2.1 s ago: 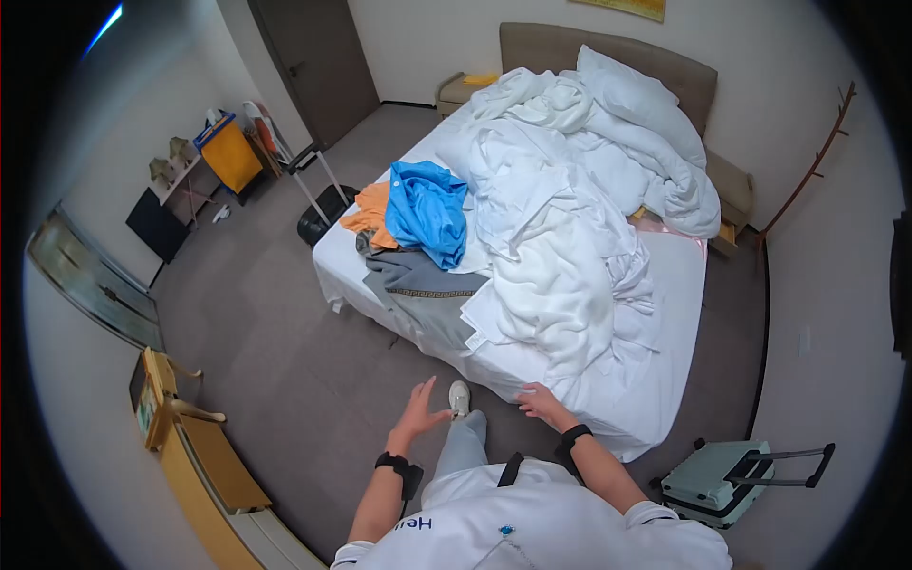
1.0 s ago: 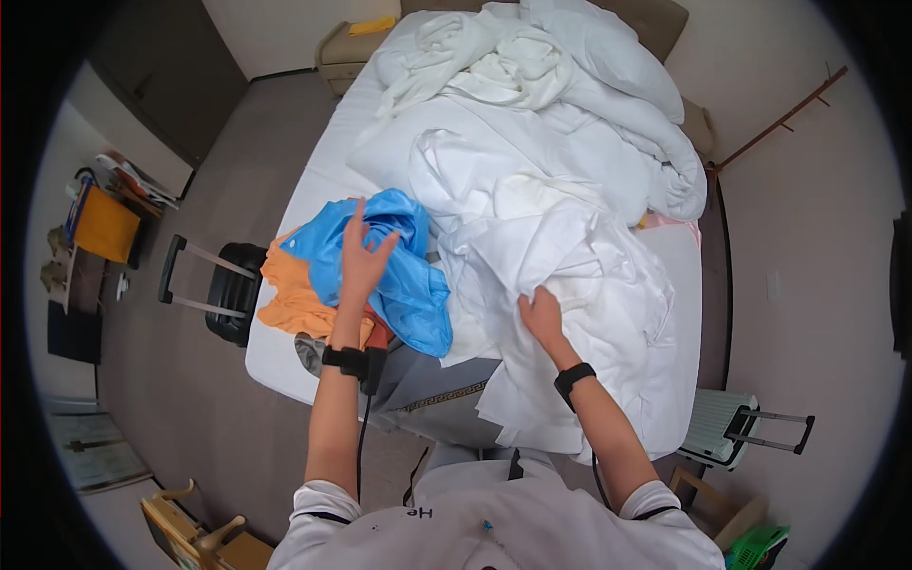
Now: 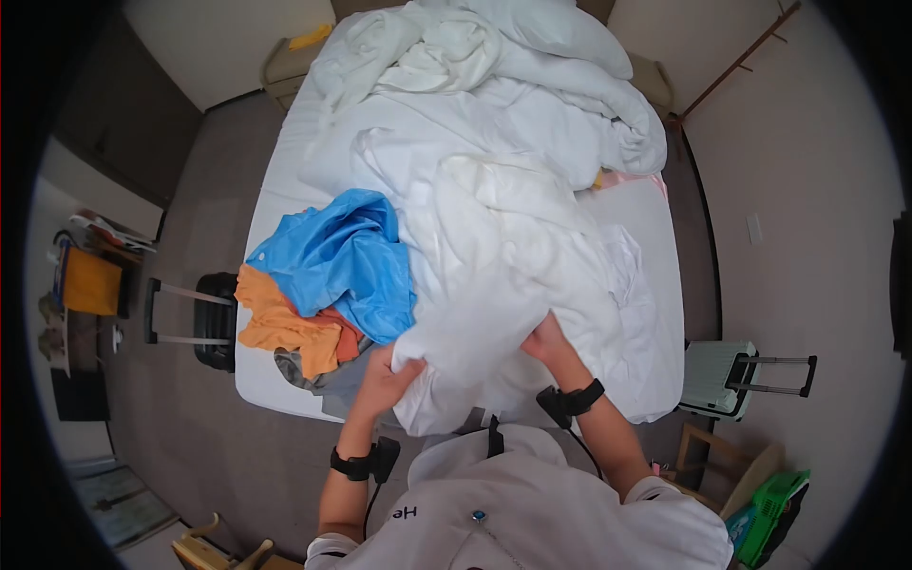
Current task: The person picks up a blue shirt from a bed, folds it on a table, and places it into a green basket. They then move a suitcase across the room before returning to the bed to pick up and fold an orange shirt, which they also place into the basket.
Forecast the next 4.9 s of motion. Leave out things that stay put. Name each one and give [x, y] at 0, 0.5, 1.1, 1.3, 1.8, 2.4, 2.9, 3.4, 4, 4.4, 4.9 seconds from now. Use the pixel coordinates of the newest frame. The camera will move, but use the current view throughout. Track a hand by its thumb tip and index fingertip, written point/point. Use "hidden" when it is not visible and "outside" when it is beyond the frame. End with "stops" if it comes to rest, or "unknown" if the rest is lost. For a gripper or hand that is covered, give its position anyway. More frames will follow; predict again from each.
blue button-up shirt: [346, 261] [346, 261] [328, 236] [393, 245] [515, 325] [560, 502] outside outside outside outside outside
white cloth: [463, 342] [602, 222] [588, 225] [588, 225] [588, 225] [588, 225] [588, 225] hidden hidden hidden hidden
left hand: [421, 360]/[427, 348] [378, 313]/[357, 302] [349, 241]/[341, 233] [449, 332]/[456, 309] [406, 353]/[332, 307] [479, 511]/[503, 494] [469, 545]/[486, 532] outside outside outside outside
right hand: [524, 291]/[502, 286] [602, 273]/[607, 264] [507, 329]/[499, 334] [495, 273]/[465, 283] [585, 325]/[571, 304] [593, 566]/[625, 539] outside outside outside outside outside

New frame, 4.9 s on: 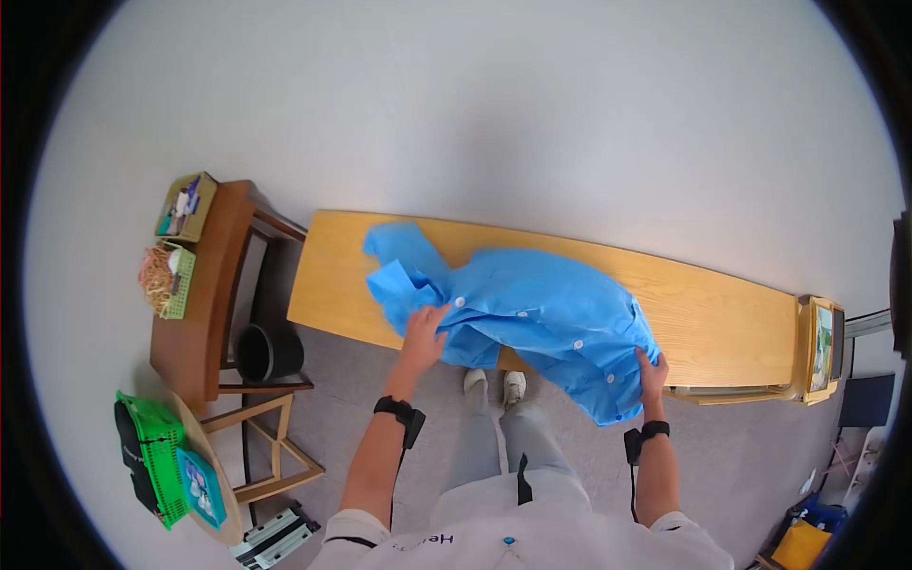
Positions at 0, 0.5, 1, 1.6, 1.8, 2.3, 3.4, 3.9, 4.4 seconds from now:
blue button-up shirt: [527, 306] [514, 292] [487, 285] [457, 287] [448, 296] [446, 275] [455, 278] [450, 314] [479, 293]
left hand: [443, 336]/[448, 308] [442, 328]/[422, 313] [427, 299]/[422, 298] [427, 306]/[442, 296] [410, 320]/[417, 313] [370, 276]/[369, 268] [464, 322]/[465, 323] [440, 313]/[452, 340] [398, 302]/[388, 292]
right hand: [638, 348]/[643, 347] [575, 314]/[590, 295] [517, 292]/[523, 264] [480, 282]/[479, 279] [530, 269]/[528, 266] [592, 286]/[596, 281] [526, 321]/[524, 302] [485, 316]/[480, 300] [581, 330]/[584, 307]

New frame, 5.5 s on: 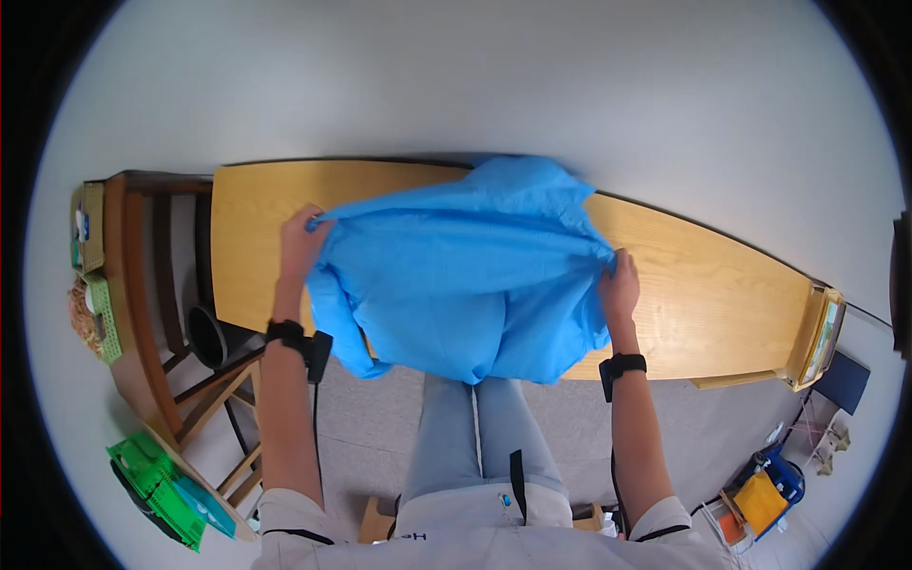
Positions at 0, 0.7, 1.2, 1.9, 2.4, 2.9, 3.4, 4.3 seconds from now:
blue button-up shirt: [463, 278] [492, 286] [495, 285] [496, 279] [493, 282] [489, 279] [491, 277] [478, 276]
left hand: [328, 227]/[321, 218] [489, 197]/[511, 188] [458, 219]/[459, 218] [446, 197]/[452, 187] [447, 202]/[453, 164] [441, 225]/[459, 191] [398, 244]/[396, 210] [343, 262]/[319, 227]
right hand: [608, 268]/[614, 260] [558, 219]/[558, 198] [566, 225]/[559, 211] [572, 221]/[571, 210] [568, 226]/[563, 207] [568, 242]/[567, 215] [613, 278]/[631, 257] [674, 296]/[678, 292]

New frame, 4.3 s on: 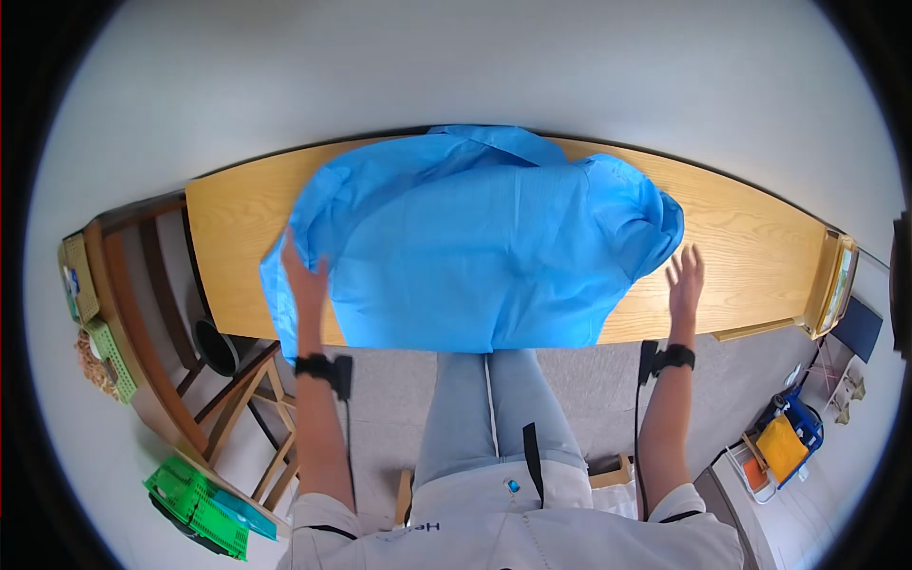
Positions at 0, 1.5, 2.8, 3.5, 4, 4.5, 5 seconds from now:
left hand: [325, 257]/[292, 228] [572, 308]/[584, 272] [378, 267]/[365, 252] [307, 290]/[276, 298] [283, 305]/[269, 301] [340, 330]/[319, 270] [477, 230]/[478, 215]
right hand: [688, 252]/[691, 245] [742, 330]/[746, 321] [560, 284]/[575, 235] [526, 241]/[542, 193] [495, 252]/[499, 232] [434, 241]/[419, 206] [516, 289]/[532, 253]

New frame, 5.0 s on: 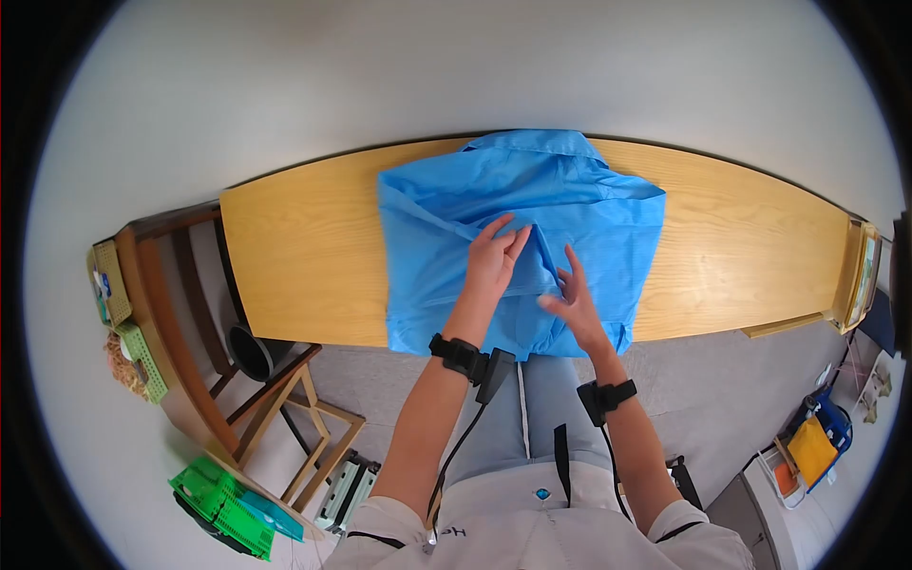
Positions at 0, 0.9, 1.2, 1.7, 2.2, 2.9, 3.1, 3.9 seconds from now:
blue button-up shirt: [520, 242] [519, 244] [518, 244] [519, 244] [523, 245] [509, 228] [503, 195] [509, 281]
left hand: [511, 230]/[512, 216] [504, 311]/[525, 286] [495, 300]/[525, 276] [510, 333]/[535, 299] [418, 204]/[427, 155] [324, 227]/[329, 198] [287, 185]/[273, 156] [428, 346]/[430, 314]
right hand: [551, 286]/[565, 251] [572, 304]/[580, 282] [597, 278]/[604, 271] [624, 236]/[633, 216] [632, 241]/[634, 176] [681, 233]/[682, 211] [712, 176]/[719, 153] [609, 324]/[602, 300]

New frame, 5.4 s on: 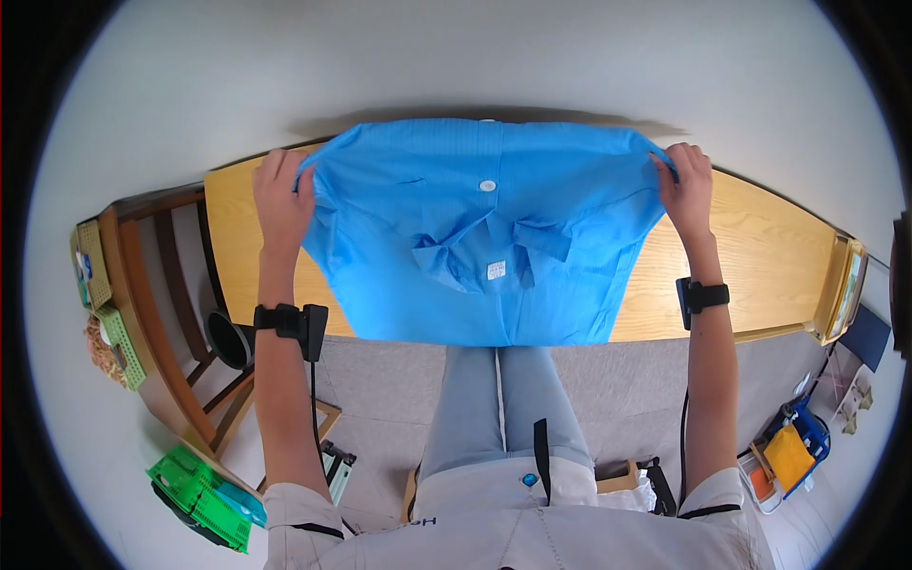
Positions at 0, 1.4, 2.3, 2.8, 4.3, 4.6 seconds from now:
blue button-up shirt: [484, 235] [482, 282] [487, 264] [532, 269] [496, 276] [501, 275]
left hand: [313, 165]/[310, 157] [365, 332]/[351, 318] [417, 313]/[406, 293] [586, 351]/[589, 307] [459, 330]/[438, 297] [434, 282]/[436, 275]
right hand: [656, 156]/[666, 161] [593, 339]/[605, 322] [583, 303]/[582, 285] [596, 296]/[583, 289] [555, 308]/[569, 272] [570, 267]/[566, 271]

